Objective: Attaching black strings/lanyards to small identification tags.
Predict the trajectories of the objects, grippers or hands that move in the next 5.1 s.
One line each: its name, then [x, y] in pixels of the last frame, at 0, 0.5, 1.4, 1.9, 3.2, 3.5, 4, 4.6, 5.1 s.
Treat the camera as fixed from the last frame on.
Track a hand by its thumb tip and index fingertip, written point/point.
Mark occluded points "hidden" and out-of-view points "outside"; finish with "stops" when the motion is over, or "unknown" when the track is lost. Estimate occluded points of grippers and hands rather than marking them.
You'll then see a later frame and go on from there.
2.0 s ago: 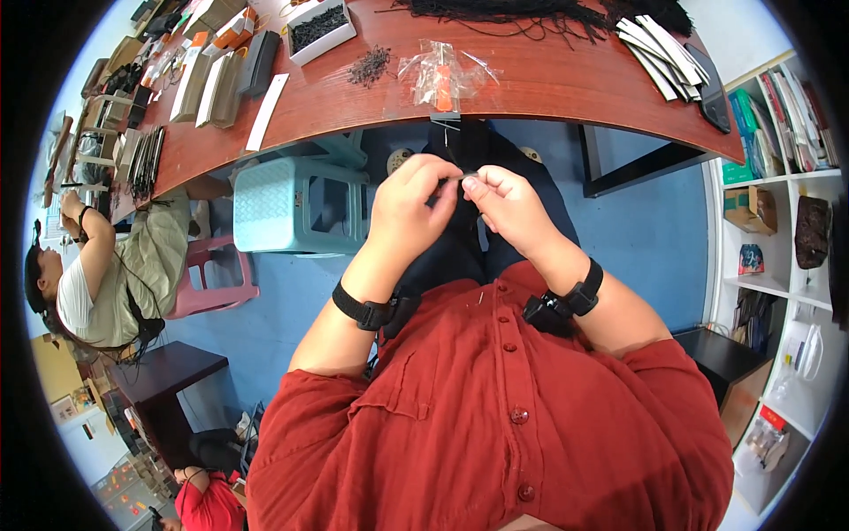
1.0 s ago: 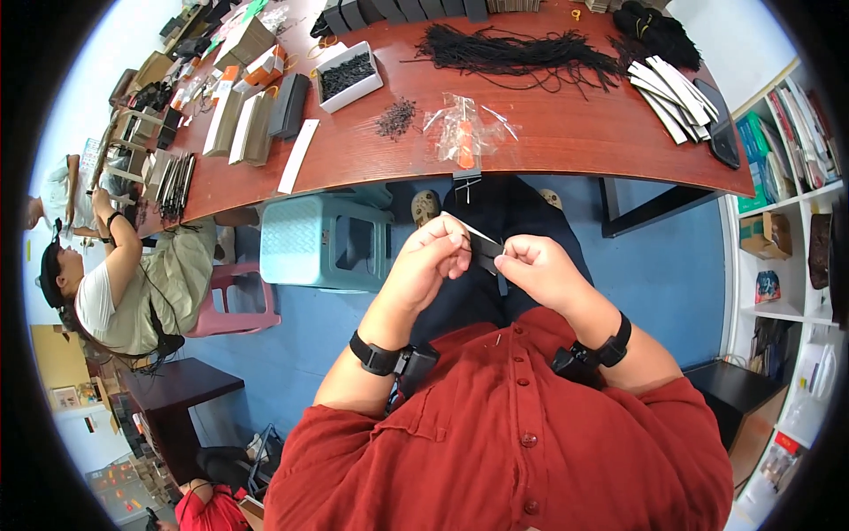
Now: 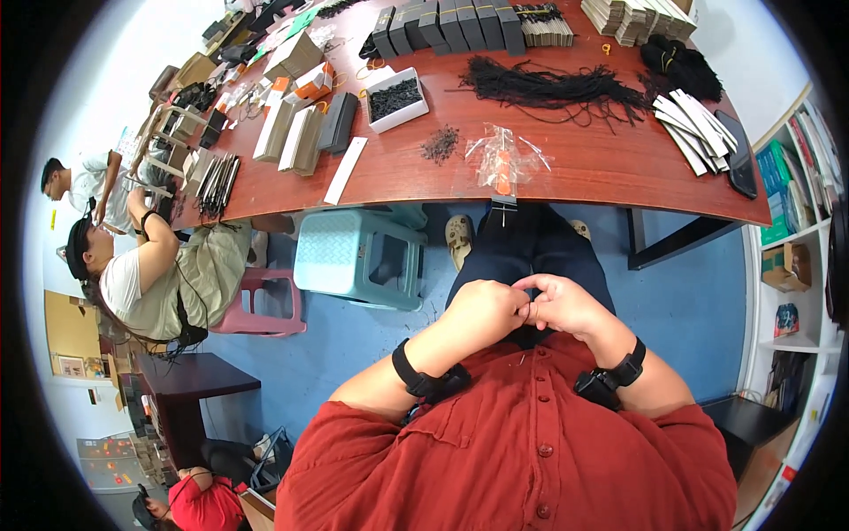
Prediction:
black and white tag with string: [527, 325] [539, 341] [675, 114] hidden hidden hidden hidden hidden hidden
white paper tag: [345, 170] [345, 170] [350, 160] [503, 257] hidden [502, 218] stops
black string: hidden hidden hidden hidden hidden [597, 200] [585, 231] [539, 238] [538, 261]
left hand: [520, 310]/[518, 307] [489, 253]/[492, 262] [347, 171]/[337, 160] [499, 261]/[494, 248] [576, 247]/[598, 248] [582, 161]/[596, 164] [567, 196]/[578, 204] [428, 214]/[447, 207] [472, 236]/[483, 233]
right hand: [519, 306]/[512, 289] [523, 323]/[527, 314] [673, 125]/[674, 97] [515, 248]/[515, 246] [595, 146]/[598, 149] [605, 207]/[606, 201] [595, 256]/[592, 246] [661, 262]/[658, 280] [626, 261]/[614, 278]

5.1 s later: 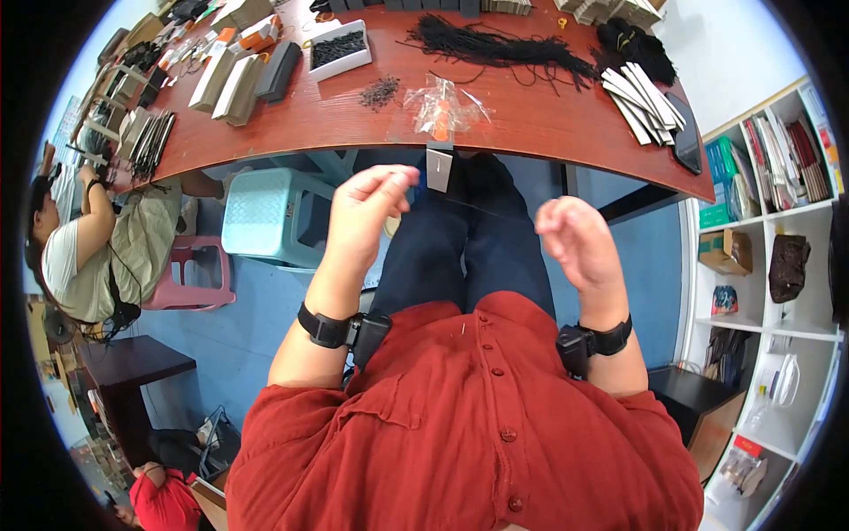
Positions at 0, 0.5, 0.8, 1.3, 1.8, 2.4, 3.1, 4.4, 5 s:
black string: [475, 207] [474, 211] [476, 224] [487, 209] [493, 210] [498, 189] [455, 214] [464, 204] [465, 207]
left hand: [406, 181]/[417, 179] [462, 200]/[473, 194] [468, 214]/[476, 208] [484, 215]/[486, 204] [389, 107]/[394, 99] [406, 111]/[409, 104] [449, 216]/[442, 210] stops
right hand: [568, 210]/[555, 227] [505, 217]/[489, 230] [504, 234]/[488, 248] [499, 209]/[480, 203] [497, 203]/[489, 206] [502, 188]/[494, 190] [457, 215]/[454, 217] [466, 206]/[470, 209] [467, 208]/[474, 213]

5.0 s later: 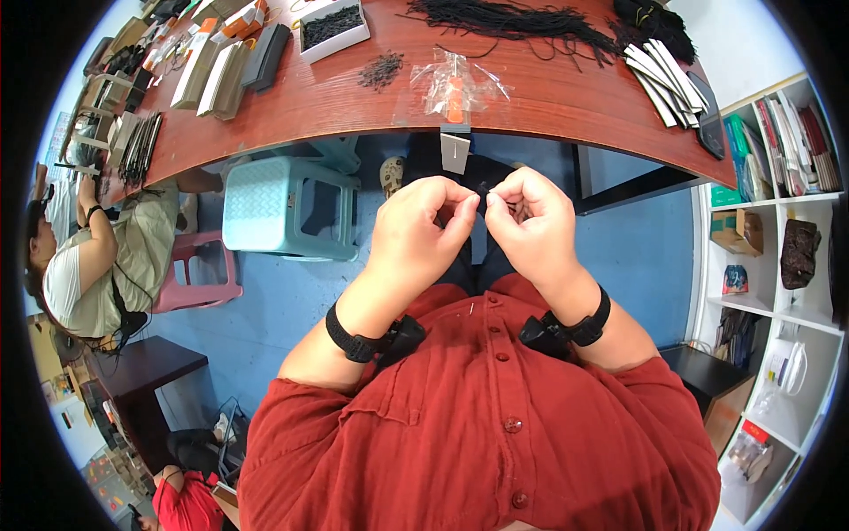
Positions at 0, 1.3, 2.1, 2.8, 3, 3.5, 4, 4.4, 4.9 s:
black string: [486, 198] [482, 183] [476, 225] [479, 236] [486, 219] [482, 219] [481, 218] [484, 235] [501, 220]
left hand: [472, 203]/[463, 203] [480, 196]/[485, 186] [478, 227]/[477, 218] [482, 247]/[482, 244] [480, 229]/[479, 227] [475, 221]/[472, 222] [478, 218]/[476, 220] [482, 234]/[482, 238] [476, 218]/[475, 223]
right hand: [488, 199]/[496, 205] [494, 191]/[488, 192] [484, 212]/[489, 205] [489, 236]/[486, 232] [490, 224]/[490, 218] [493, 225]/[497, 218] [492, 225]/[497, 220] [493, 237]/[502, 220] [486, 232]/[486, 220]

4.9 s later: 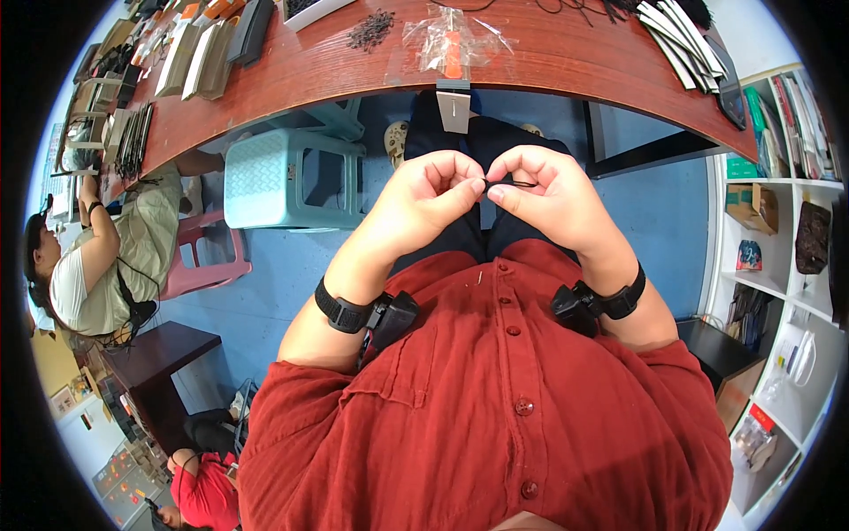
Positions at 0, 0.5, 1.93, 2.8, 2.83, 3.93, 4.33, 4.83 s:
white paper tag: [454, 112] [454, 112] [454, 112] [454, 112] [454, 112] [454, 112] [456, 112] [451, 129]
black string: [508, 183] [504, 177] [479, 167] [470, 183] [469, 182] [465, 124] [461, 130] [461, 136]
left hand: [479, 181]/[480, 187] [476, 177]/[471, 177] [457, 162]/[457, 153] [451, 184]/[450, 178] [448, 184]/[446, 178] [373, 404]/[420, 412] [451, 156]/[438, 97] [444, 126]/[436, 107]
right hand: [491, 196]/[491, 183] [493, 183]/[495, 172] [495, 174]/[490, 166] [491, 178]/[487, 184] [489, 180]/[486, 186] [479, 129]/[468, 128] [468, 154]/[475, 102] [468, 156]/[470, 121]

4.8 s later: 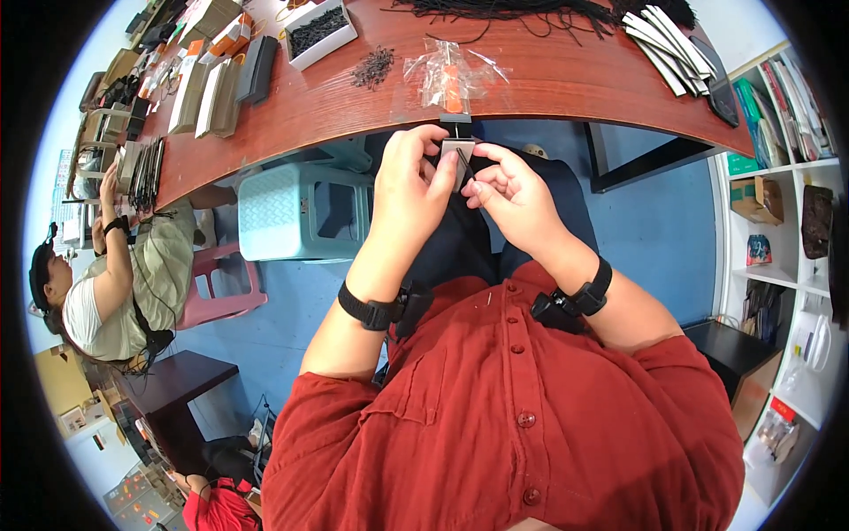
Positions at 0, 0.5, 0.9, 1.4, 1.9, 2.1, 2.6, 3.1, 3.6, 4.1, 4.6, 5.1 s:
white paper tag: [456, 161] [467, 173] [454, 159] [496, 260] [529, 261] [520, 176] [661, 25] hidden hidden hidden hidden hidden
black string: [466, 166] [471, 179] [468, 185] [481, 235] [451, 198] [441, 152] hidden hidden hidden hidden hidden hidden
small stack of black tags: [252, 68] [252, 68] [252, 68] [252, 68] [252, 68] [252, 68] [255, 67] [262, 61] [255, 61] [452, 10] [569, 52] [560, 87]
left hand: [449, 158]/[440, 141] [460, 168]/[460, 159] [456, 182]/[464, 189] [476, 229]/[479, 217] [418, 162]/[425, 168] [387, 136]/[398, 137] [265, 94]/[252, 84] [266, 75]/[241, 79] [258, 71]/[238, 75] [441, 71]/[429, 35] [554, 96]/[540, 51] [497, 145]/[516, 111]
right hand: [474, 186]/[473, 151] [471, 185]/[480, 202] [478, 194]/[490, 202] [471, 230]/[470, 226] [489, 239]/[514, 233] [519, 210]/[534, 193] [664, 37]/[677, 22] [601, 74]/[604, 63] [606, 77]/[607, 72] [538, 52]/[531, 21] [565, 64]/[561, 31] [549, 103]/[540, 69]

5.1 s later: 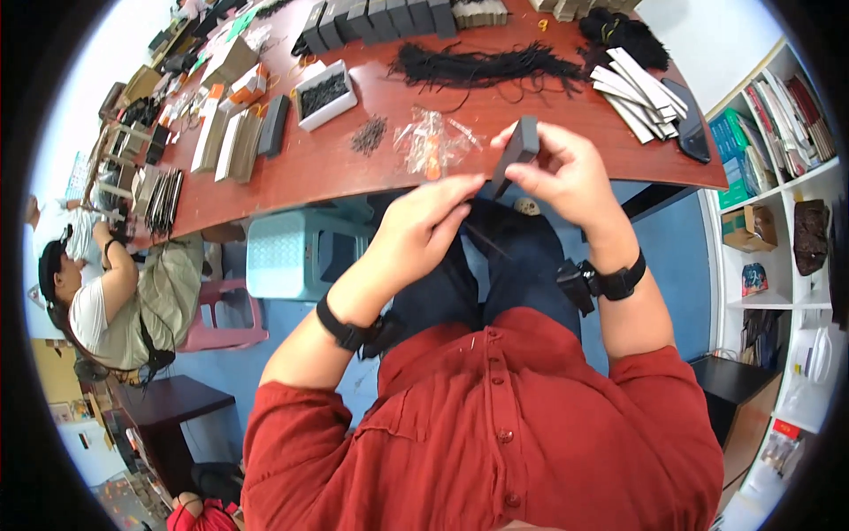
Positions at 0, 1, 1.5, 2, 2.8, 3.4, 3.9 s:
small stack of black tags: [516, 154] [474, 273] [464, 294] [447, 280] [437, 216] [437, 206] [437, 206]
left hand: [466, 207]/[481, 177] [436, 242]/[445, 222] [439, 202]/[426, 192] [433, 245]/[438, 234] [417, 202]/[413, 197] [225, 220]/[229, 216] [308, 226]/[307, 219]
right hand: [507, 169]/[502, 138] [478, 278]/[462, 263] [473, 288]/[453, 282] [454, 267]/[431, 264] [447, 210]/[458, 200] [490, 270]/[490, 270] [574, 246]/[574, 244]

